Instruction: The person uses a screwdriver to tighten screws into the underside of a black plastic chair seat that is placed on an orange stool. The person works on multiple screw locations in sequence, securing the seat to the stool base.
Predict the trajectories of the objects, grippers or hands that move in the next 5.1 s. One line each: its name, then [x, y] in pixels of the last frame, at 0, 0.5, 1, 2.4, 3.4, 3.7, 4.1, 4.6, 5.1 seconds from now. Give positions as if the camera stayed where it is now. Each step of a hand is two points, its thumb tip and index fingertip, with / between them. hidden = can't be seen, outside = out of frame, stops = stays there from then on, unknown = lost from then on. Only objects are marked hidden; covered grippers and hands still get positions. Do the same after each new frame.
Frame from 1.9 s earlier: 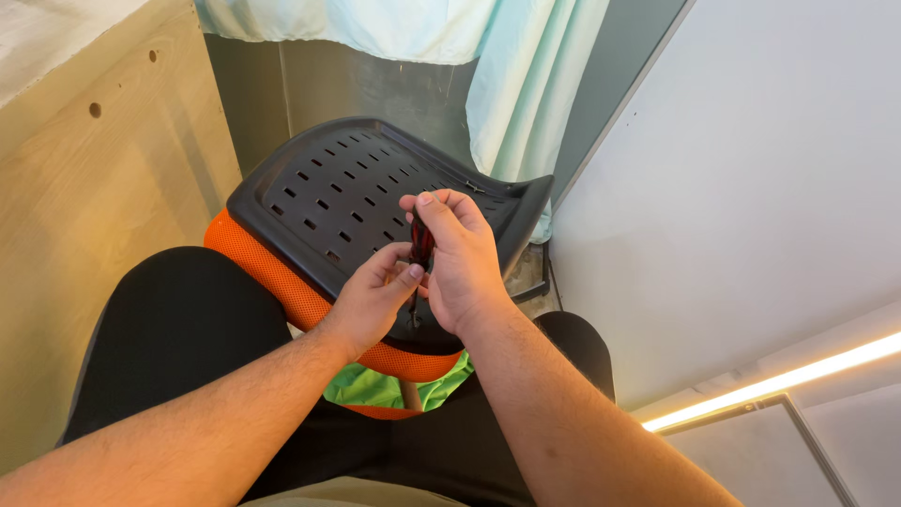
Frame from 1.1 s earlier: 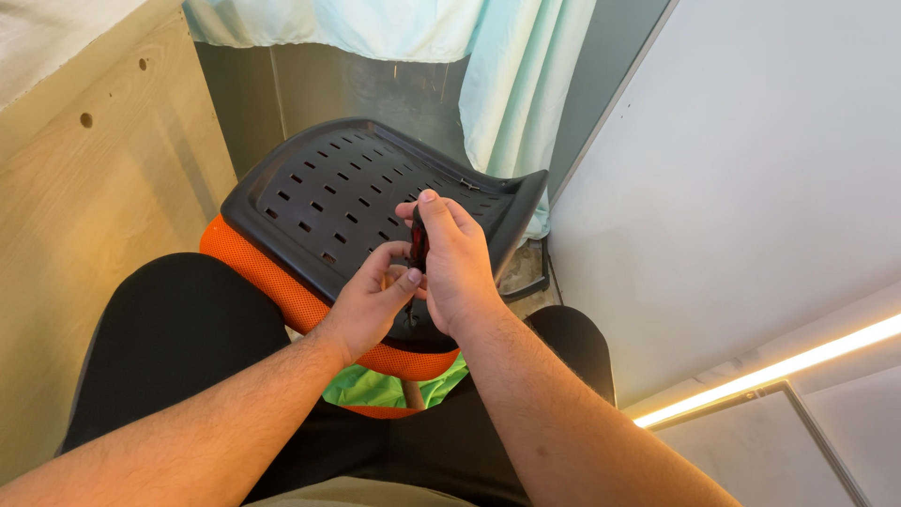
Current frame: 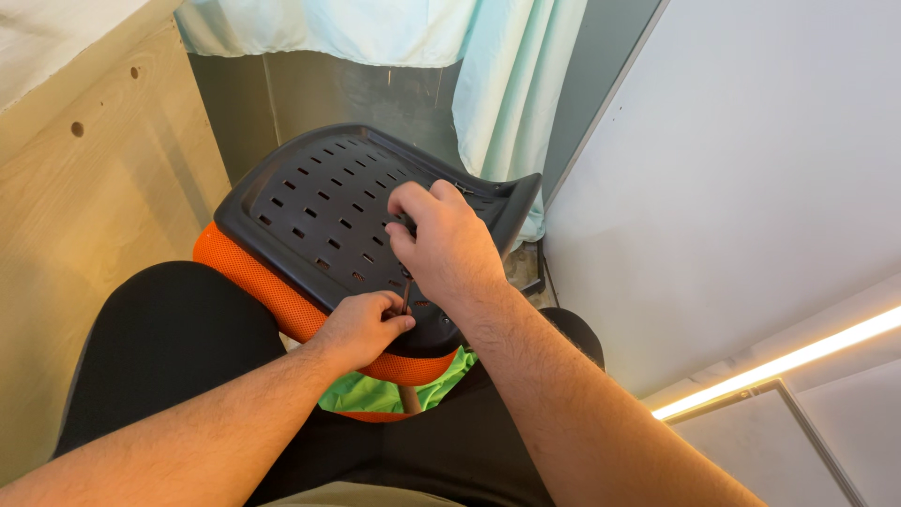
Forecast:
red and black screwdriver: [408, 276] [400, 232] [404, 244] stops
left hand: [410, 324]/[404, 320] [405, 323]/[397, 323] [416, 256]/[421, 253] [406, 262]/[420, 255] [402, 271]/[417, 261] [405, 269]/[422, 260] [410, 277]/[414, 258] [404, 269]/[422, 260] [405, 269]/[409, 259]
right hand: [397, 233]/[404, 216] [386, 236]/[377, 198] [414, 198]/[390, 194] [422, 209]/[407, 201] [422, 203]/[401, 205] [422, 208]/[403, 210] [418, 200]/[418, 211] [416, 205]/[405, 193] [416, 201]/[407, 207]

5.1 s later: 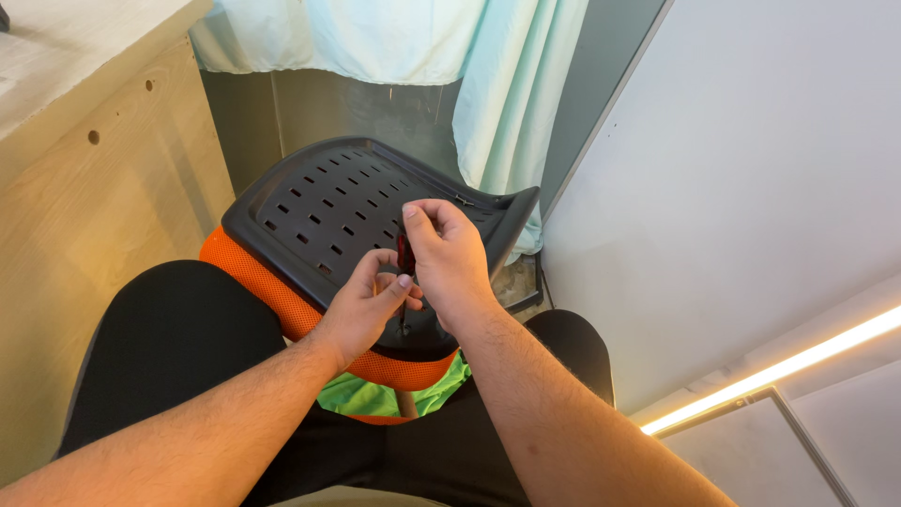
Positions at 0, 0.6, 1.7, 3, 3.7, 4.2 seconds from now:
left hand: [403, 276]/[407, 267] [403, 278]/[406, 259] [397, 327]/[396, 324] [407, 278]/[415, 268] [402, 281]/[410, 265] [399, 277]/[418, 271]
right hand: [414, 211]/[405, 216] [411, 209]/[405, 217] [396, 254]/[390, 193] [414, 211]/[399, 211] [416, 207]/[396, 221] [422, 213]/[402, 220]

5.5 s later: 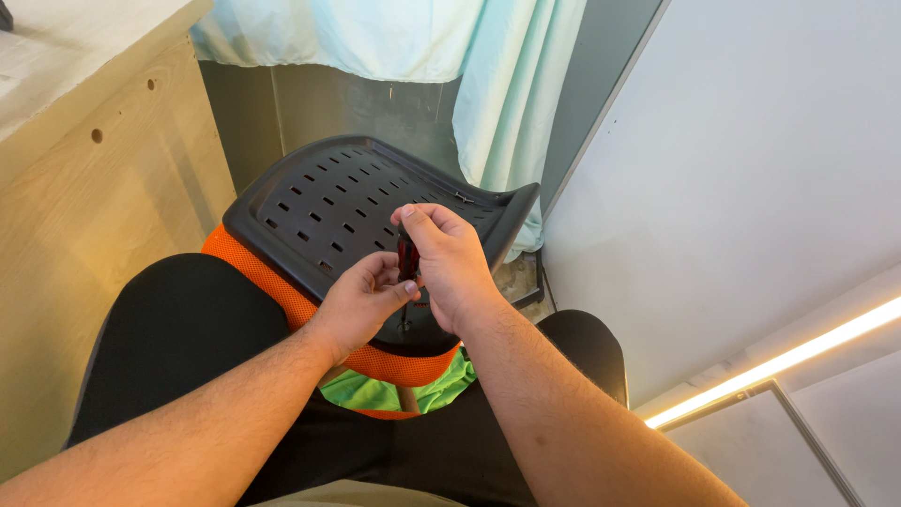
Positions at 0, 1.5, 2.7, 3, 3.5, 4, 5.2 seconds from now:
right hand: [409, 204]/[398, 219] [415, 209]/[415, 222] [422, 211]/[422, 223] [415, 216]/[418, 222] [428, 211]/[413, 219] [430, 225]/[414, 222] [428, 223]/[412, 221]

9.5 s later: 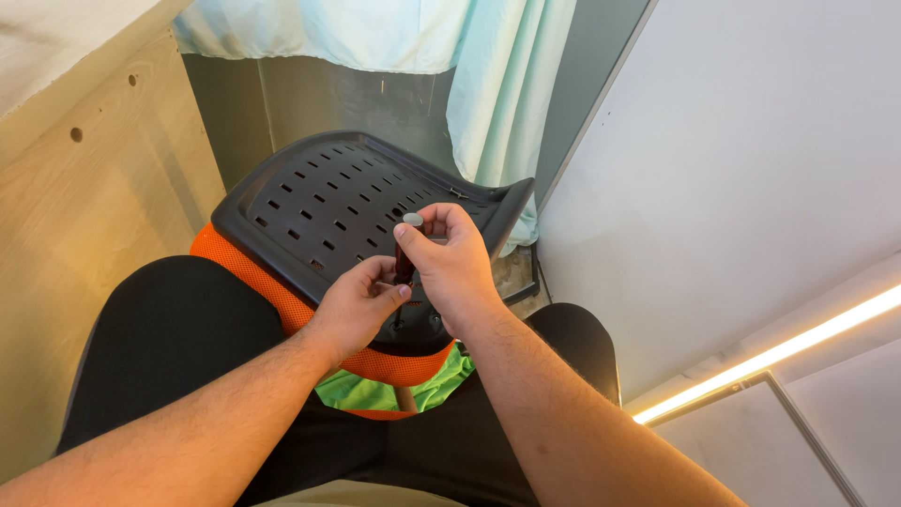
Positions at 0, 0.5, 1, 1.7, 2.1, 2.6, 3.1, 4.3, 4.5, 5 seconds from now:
red and black screwdriver: [404, 263] [403, 258] [423, 255] [445, 261] [406, 277] [388, 314] [376, 283] [398, 223] [399, 213] [381, 202]
black perforated plastic chair seat: [359, 228] [359, 228] [360, 224] [378, 232] [374, 224] [383, 182] [385, 144] [383, 196] stops
left hand: [404, 290]/[408, 276] [410, 324]/[405, 311] [429, 333]/[408, 311] [408, 317]/[396, 306] [398, 306]/[402, 297] [386, 309]/[397, 287] [403, 281]/[407, 266] [412, 240]/[400, 242] [414, 227]/[402, 228] [404, 217]/[390, 231]
right hand: [404, 226]/[414, 217] [394, 245]/[407, 216] [410, 254]/[431, 217] [441, 261]/[461, 229] [403, 289]/[399, 257] [400, 286]/[395, 284] [429, 265]/[441, 265] [440, 246]/[455, 238] [439, 236]/[459, 217] [485, 235]/[481, 236]

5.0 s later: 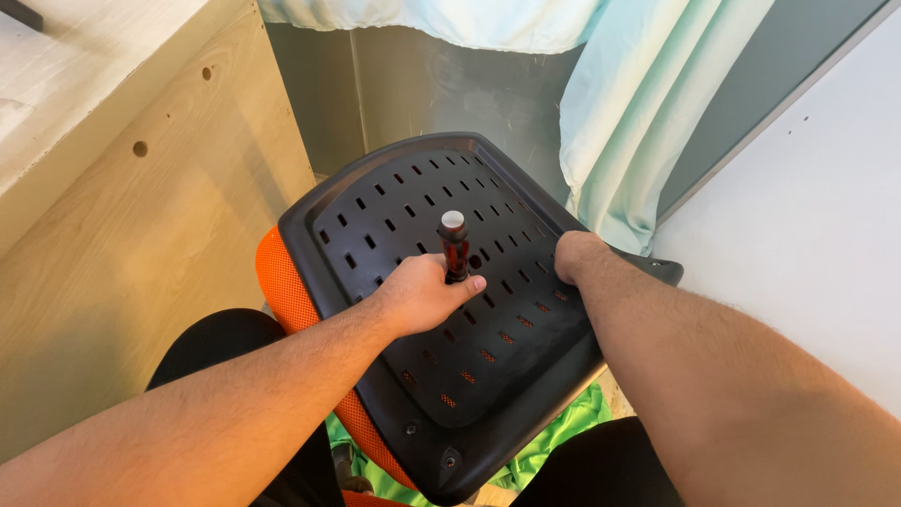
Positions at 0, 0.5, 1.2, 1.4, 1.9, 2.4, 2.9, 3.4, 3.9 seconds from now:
red and black screwdriver: [455, 253] [431, 273] [423, 321] [456, 350] [468, 410] [513, 366] [531, 358] [552, 364] [545, 404]
small dark screw: hidden hidden hidden hidden hidden [450, 416] [468, 440] [468, 423] [471, 412]
left hand: [481, 284]/[462, 288] [463, 302]/[457, 303] [427, 362]/[427, 346] [441, 401]/[430, 389] [447, 379]/[447, 366] [453, 428]/[455, 408] [466, 452]/[478, 430] [466, 429]/[477, 412] [468, 426]/[471, 408]
right hand: [583, 275]/[576, 271] [507, 263]/[504, 263] [430, 390]/[449, 353] [425, 380]/[455, 375] [440, 438]/[438, 387] [494, 385]/[532, 330] [504, 375]/[542, 330] [539, 375]/[585, 283] [517, 416]/[557, 329]

